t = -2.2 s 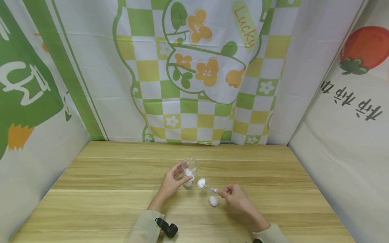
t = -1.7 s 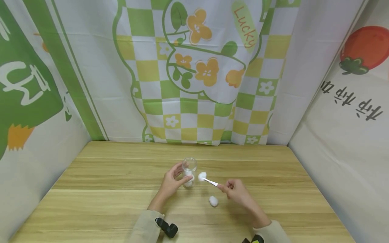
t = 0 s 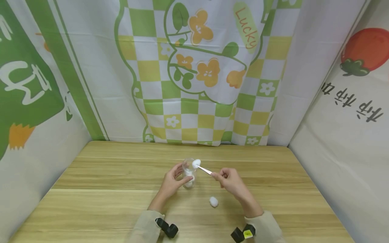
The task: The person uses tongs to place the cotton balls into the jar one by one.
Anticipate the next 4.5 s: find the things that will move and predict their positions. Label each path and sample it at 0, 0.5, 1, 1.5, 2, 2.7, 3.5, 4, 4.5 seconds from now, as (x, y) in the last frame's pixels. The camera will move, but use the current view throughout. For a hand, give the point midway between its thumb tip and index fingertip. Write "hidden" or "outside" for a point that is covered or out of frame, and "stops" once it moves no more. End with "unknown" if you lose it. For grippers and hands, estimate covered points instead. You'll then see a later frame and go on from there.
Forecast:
metal tweezers: (211, 173) (208, 172) (207, 171) (207, 173) (208, 175) (211, 178) (215, 185) (217, 189) (221, 193)
white cotton ball: (196, 163) (194, 162) (190, 168) hidden hidden hidden hidden hidden hidden
right hand: (209, 176) (205, 174) (204, 175) (204, 176) (206, 178) (209, 182) (214, 187) (215, 190) (220, 194)

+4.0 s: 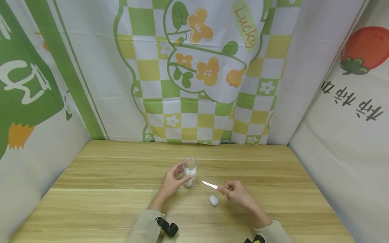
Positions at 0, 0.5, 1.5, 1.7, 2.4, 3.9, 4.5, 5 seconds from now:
metal tweezers: (217, 188) (221, 192) (226, 196) (227, 197) (229, 200) (227, 199) (226, 194) (225, 190)
white cotton ball: (213, 200) (213, 200) (213, 200) (213, 200) (213, 202) (211, 198) (210, 192) (208, 187)
right hand: (215, 190) (220, 193) (225, 196) (226, 197) (229, 199) (225, 198) (225, 195) (224, 191)

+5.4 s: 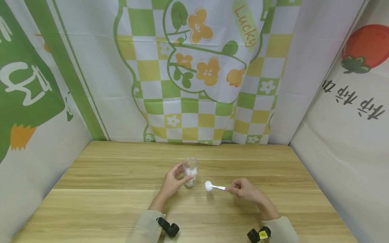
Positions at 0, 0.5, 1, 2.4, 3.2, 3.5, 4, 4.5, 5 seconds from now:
metal tweezers: (225, 188) (223, 183) (220, 177) (211, 169) (208, 168) (208, 168) (210, 167) (215, 168) (217, 170)
white cotton ball: (208, 186) (206, 179) (204, 173) (194, 163) hidden hidden hidden hidden hidden
right hand: (224, 190) (222, 185) (219, 180) (209, 172) (206, 170) (206, 171) (207, 170) (211, 172) (212, 172)

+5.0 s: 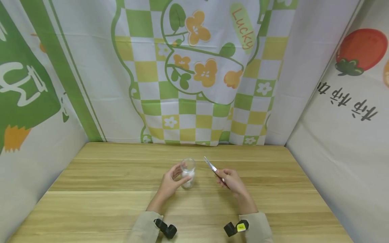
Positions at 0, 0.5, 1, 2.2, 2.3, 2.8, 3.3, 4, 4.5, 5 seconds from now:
metal tweezers: (215, 171) (216, 172) (217, 175) (214, 181) (214, 183) (213, 185) (211, 187) stops
right hand: (210, 173) (209, 174) (209, 175) (207, 180) (207, 180) (207, 183) (205, 185) (204, 187) stops

